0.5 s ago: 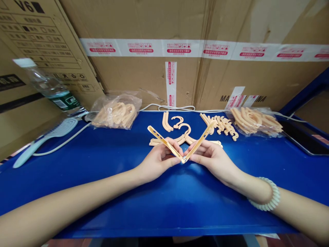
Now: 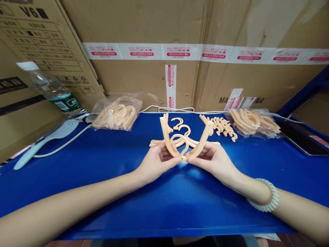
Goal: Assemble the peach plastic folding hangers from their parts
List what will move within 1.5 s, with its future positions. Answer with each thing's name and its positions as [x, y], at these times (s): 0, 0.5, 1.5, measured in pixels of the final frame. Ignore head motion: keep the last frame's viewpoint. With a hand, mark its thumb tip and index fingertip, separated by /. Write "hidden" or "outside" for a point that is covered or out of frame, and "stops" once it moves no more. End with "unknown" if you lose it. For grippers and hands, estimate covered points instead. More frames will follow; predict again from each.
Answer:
peach hanger arm with hook: [169, 143] [154, 135] [172, 155]
peach hanger arm: [202, 142] [206, 141] [204, 155]
left hand: [185, 160]/[178, 150] [172, 144]/[165, 140] [164, 151]/[162, 151]
right hand: [187, 160]/[190, 153] [201, 145]/[204, 142] [217, 155]/[220, 155]

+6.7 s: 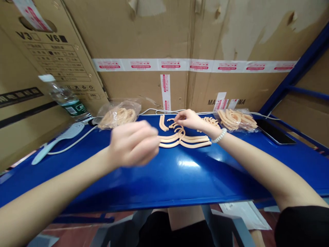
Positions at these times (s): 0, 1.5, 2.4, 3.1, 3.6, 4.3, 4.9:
peach hanger hook: [174, 124] [186, 121] [185, 128] [180, 130] [182, 131] [183, 133] [183, 135]
peach hanger arm: [161, 123] [152, 114] [161, 140] [161, 146] [161, 147] [162, 145] [161, 144]
left hand: [157, 140]/[160, 137] [155, 122]/[159, 123] [177, 144]/[170, 144] [177, 145]/[170, 147] [177, 146]/[170, 150] [178, 148]/[171, 149] [179, 149]/[171, 150]
right hand: [177, 122]/[175, 122] [190, 124]/[189, 122] [180, 137]/[181, 139] [179, 138]/[179, 142] [178, 138]/[181, 143] [179, 141]/[184, 144] [179, 143]/[184, 146]

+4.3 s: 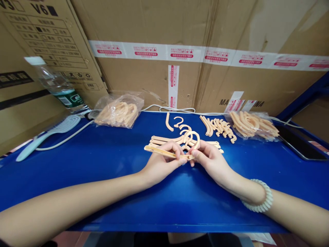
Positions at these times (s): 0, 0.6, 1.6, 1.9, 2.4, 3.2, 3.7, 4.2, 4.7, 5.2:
peach hanger hook: [194, 139] [194, 142] [185, 137] [183, 136] [181, 135] [183, 142] [182, 141] [180, 136] [184, 109] [187, 137]
peach hanger arm: [167, 153] [166, 151] [169, 138] [168, 137] [168, 137] [167, 141] [168, 140] [167, 138] [159, 123] [171, 156]
peach hanger arm: [206, 125] [206, 125] [208, 125] [206, 123] [201, 115] [202, 134] [204, 136] [205, 138] [214, 130] [204, 158]
left hand: [186, 158]/[178, 159] [188, 160]/[177, 160] [190, 154]/[178, 144] [189, 154]/[178, 145] [188, 155]/[178, 145] [189, 156]/[177, 143] [190, 156]/[177, 145] [188, 153]/[176, 144] [170, 125]/[162, 123] [162, 151]/[159, 152]
right hand: [188, 150]/[194, 154] [188, 152]/[194, 157] [207, 132]/[204, 132] [207, 130]/[204, 132] [214, 118]/[210, 119] [189, 152]/[187, 148] [189, 153]/[189, 150] [186, 156]/[190, 151] [213, 134]/[216, 129] [210, 156]/[213, 156]

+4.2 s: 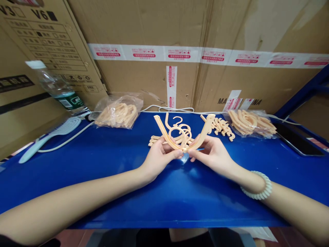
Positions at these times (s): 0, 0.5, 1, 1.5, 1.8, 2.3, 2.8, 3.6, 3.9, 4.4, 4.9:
peach hanger arm with hook: hidden [170, 150] [170, 150] [174, 147] [173, 143] [175, 142] [175, 141] [172, 141] [169, 141] stops
peach hanger arm: [205, 151] [205, 151] [205, 151] [199, 147] [200, 143] [200, 144] [200, 142] stops
peach hanger hook: [179, 134] [181, 109] [185, 136] [187, 134] [186, 129] stops
peach hanger arm: [167, 137] [158, 122] [170, 154] [172, 151] [171, 147] [173, 148] [173, 144] [171, 145] [168, 145] stops
peach hanger arm: [203, 136] [211, 128] [203, 155] [200, 152] [200, 148] [201, 148] [200, 146] stops
left hand: [187, 151]/[175, 143] [168, 124]/[161, 123] [161, 150]/[159, 151] [161, 147]/[158, 148] [160, 143]/[158, 144] [172, 148]/[173, 133] [170, 143]/[173, 135] [169, 143]/[171, 134] [161, 145]/[160, 140] [158, 140]/[158, 141] [157, 140]/[157, 139]
right hand: [185, 153]/[189, 149] [210, 132]/[213, 127] [209, 154]/[211, 154] [210, 152]/[213, 151] [208, 149]/[208, 143] [209, 148]/[202, 137] [210, 145]/[203, 136] [217, 146]/[210, 134] [216, 149]/[220, 145] [216, 142]/[224, 142] [220, 146]/[227, 145]

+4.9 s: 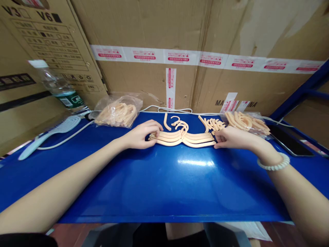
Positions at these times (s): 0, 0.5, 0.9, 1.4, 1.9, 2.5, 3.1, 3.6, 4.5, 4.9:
peach hanger hook: [176, 119] [176, 119] [176, 119] [176, 119] [176, 119] [173, 121] [163, 109] [196, 135] [190, 134] [198, 133]
peach hanger arm: [166, 122] [166, 122] [166, 122] [166, 122] [166, 122] [166, 122] [166, 122] [155, 121] [178, 135] [164, 143]
left hand: [155, 139]/[156, 139] [153, 127]/[158, 129] [158, 129]/[163, 127] [160, 130]/[166, 124] [160, 131]/[167, 125] [160, 130]/[167, 127] [153, 128]/[164, 128] [153, 127]/[156, 130] [181, 152]/[176, 134] [182, 152]/[171, 151]
right hand: [216, 146]/[223, 145] [220, 149]/[224, 149] [223, 148]/[223, 149] [224, 148]/[223, 149] [212, 129]/[212, 131] [173, 121]/[173, 122] [170, 114]/[170, 115] [195, 131]/[196, 131] [193, 146]/[192, 144] [191, 148]/[193, 143]

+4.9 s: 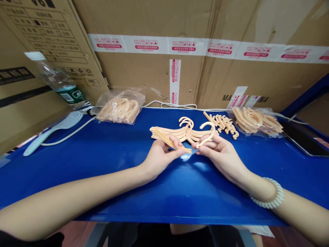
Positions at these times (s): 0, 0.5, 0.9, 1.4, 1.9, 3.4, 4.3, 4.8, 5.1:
peach hanger hook: [208, 132] [198, 138] [198, 139] [202, 142] [202, 144] [198, 137] [180, 142] [183, 146] [183, 145]
peach hanger arm: [169, 142] [171, 150] [172, 152] [172, 153] [172, 149] [169, 142] [169, 140] [172, 145] [175, 139]
peach hanger arm: [210, 120] [210, 120] [210, 120] [210, 120] [210, 120] [211, 120] [195, 130] [203, 134] [206, 138]
left hand: [188, 152]/[176, 150] [189, 155]/[176, 159] [189, 156]/[176, 162] [190, 158]/[177, 164] [192, 159]/[181, 157] [192, 152]/[178, 139] [190, 155]/[183, 150] [194, 159]/[186, 151] [194, 161]/[186, 152]
right hand: [198, 147]/[200, 141] [196, 148]/[193, 149] [195, 151]/[195, 152] [194, 153]/[197, 154] [193, 154]/[198, 155] [215, 128]/[209, 131] [203, 143]/[205, 132] [196, 151]/[194, 139] [196, 154]/[195, 146]

